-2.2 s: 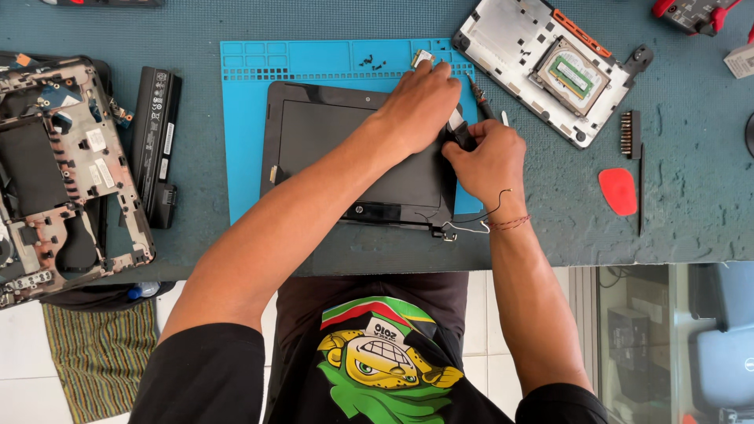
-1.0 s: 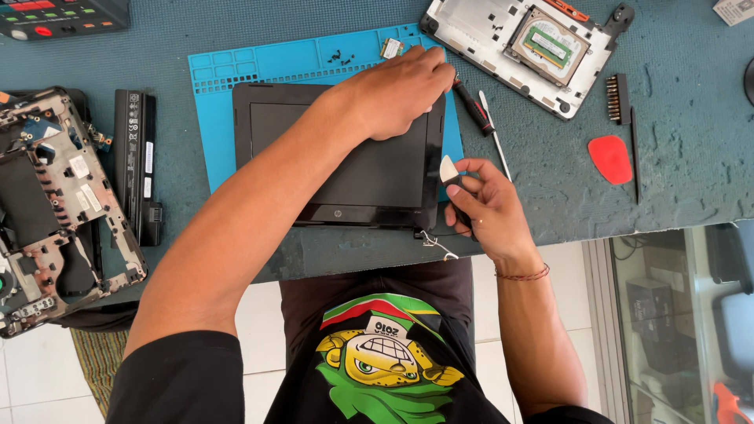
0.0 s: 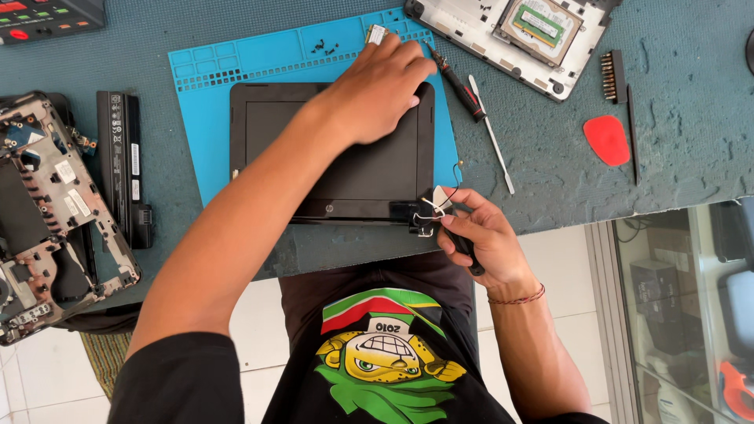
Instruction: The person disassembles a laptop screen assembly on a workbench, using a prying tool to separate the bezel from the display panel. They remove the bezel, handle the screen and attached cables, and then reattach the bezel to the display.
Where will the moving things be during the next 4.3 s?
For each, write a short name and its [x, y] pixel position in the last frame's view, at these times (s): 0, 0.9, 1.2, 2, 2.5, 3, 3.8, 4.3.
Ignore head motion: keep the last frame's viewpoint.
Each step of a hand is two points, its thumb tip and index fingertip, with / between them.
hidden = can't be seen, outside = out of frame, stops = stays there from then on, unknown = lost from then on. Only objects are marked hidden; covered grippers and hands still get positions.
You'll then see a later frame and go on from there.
black-handled prying knife: [457, 232] [449, 246] [460, 236] [452, 242] [457, 240] [457, 237] [459, 228] [458, 229]
left hand: [411, 100]/[429, 74] [397, 237]/[396, 208] [390, 238]/[394, 199] [401, 231]/[400, 195] [404, 227]/[402, 199] stops
right hand: [445, 218]/[443, 199] [442, 235]/[431, 206] [446, 223]/[424, 191] [444, 229]/[434, 193] [451, 227]/[441, 196] [452, 222]/[440, 190] [455, 214]/[445, 184] [448, 219]/[433, 187]

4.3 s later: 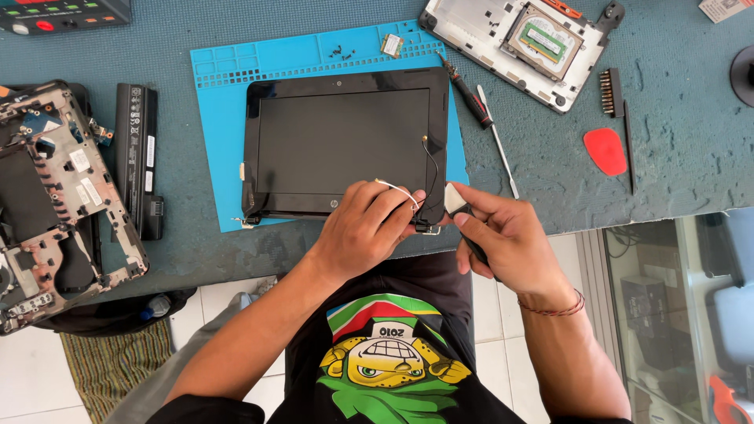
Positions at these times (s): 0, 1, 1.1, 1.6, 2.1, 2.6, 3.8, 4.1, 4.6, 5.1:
black-handled prying knife: [469, 228] [467, 218] [463, 216] [466, 233] [478, 237] [461, 226] [465, 244] [454, 253] [438, 257] [425, 260]
left hand: [418, 223]/[420, 194] [418, 223]/[419, 197] [418, 222]/[421, 196] [418, 219]/[418, 193] [415, 220]/[417, 193] [415, 217]/[415, 197] [412, 214]/[415, 209] [406, 220]/[416, 215] [400, 228]/[414, 221] [407, 228]/[416, 221]
right hand: [459, 218]/[445, 187] [456, 222]/[438, 197] [454, 221]/[435, 213] [456, 226]/[437, 198] [454, 220]/[428, 202] [445, 220]/[432, 205] [436, 207]/[431, 237] [439, 216]/[424, 227] [440, 223]/[422, 231] [435, 225]/[416, 236]

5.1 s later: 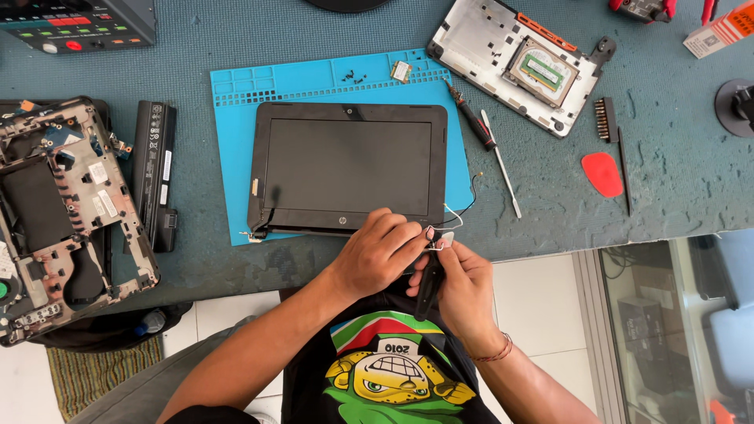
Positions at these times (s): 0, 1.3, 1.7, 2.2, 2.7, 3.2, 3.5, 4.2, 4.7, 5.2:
black-handled prying knife: [432, 277] [446, 272] [441, 283] [448, 272] [454, 265] [454, 268] [458, 267] [469, 261] [474, 206] [424, 198]
left hand: [418, 245]/[426, 238] [424, 234]/[423, 232] [421, 241]/[422, 240] [422, 238]/[424, 235] [428, 230]/[424, 234] [425, 225]/[421, 234] [429, 229]/[430, 226] [430, 233]/[432, 225] [410, 240]/[415, 205] [378, 233]/[367, 228]
right hand: [442, 243]/[423, 253] [446, 242]/[429, 233] [442, 250]/[449, 263] [447, 237]/[452, 246] [449, 232]/[456, 239] [442, 229]/[446, 238] [449, 232]/[445, 242] [454, 230]/[440, 229] [475, 214]/[469, 201] [417, 202]/[415, 198]

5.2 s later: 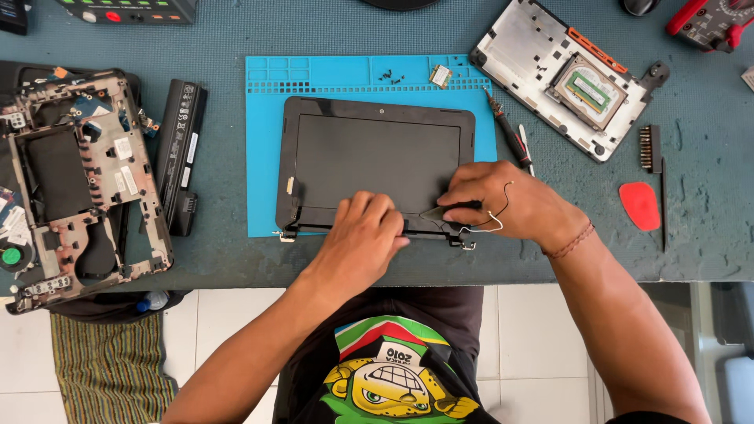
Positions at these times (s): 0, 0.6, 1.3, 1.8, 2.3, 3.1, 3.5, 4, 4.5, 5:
black-handled prying knife: [456, 211] [575, 215] [428, 257] [430, 258] [429, 257] [442, 256] [453, 257] [449, 251] [447, 257] [463, 254]
left hand: [402, 241]/[391, 234] [388, 232]/[386, 219] [376, 231]/[378, 234] [389, 241]/[385, 230] [389, 231]/[384, 227] [397, 238]/[394, 217] [393, 238]/[394, 217] [396, 241]/[394, 216] [410, 241]/[414, 217] [417, 232]/[410, 225]
right hand: [449, 214]/[446, 210] [566, 215]/[561, 207] [422, 261]/[420, 250] [419, 259]/[417, 250] [417, 256]/[416, 249] [432, 258]/[431, 253] [439, 256]/[441, 251] [446, 264]/[440, 252] [438, 264]/[439, 247] [460, 258]/[460, 247]

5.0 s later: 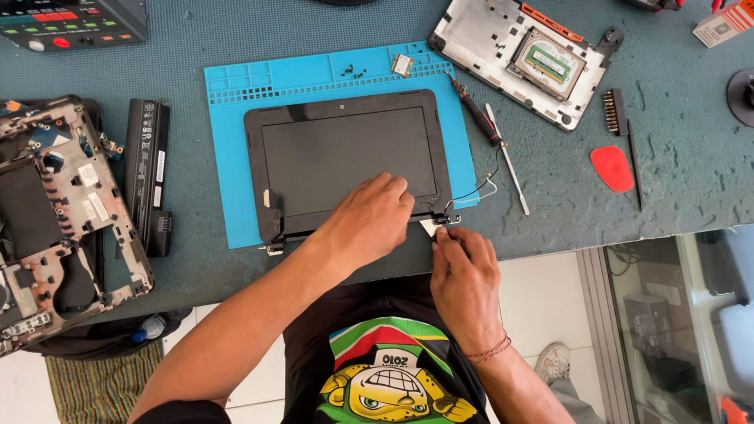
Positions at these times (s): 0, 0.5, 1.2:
black-handled prying knife: [443, 237] [436, 232] [425, 237]
left hand: [396, 221]/[388, 215] [398, 224]/[387, 216] [344, 232]/[347, 212]
right hand: [440, 241]/[439, 230] [440, 242]/[442, 239] [420, 243]/[422, 240]

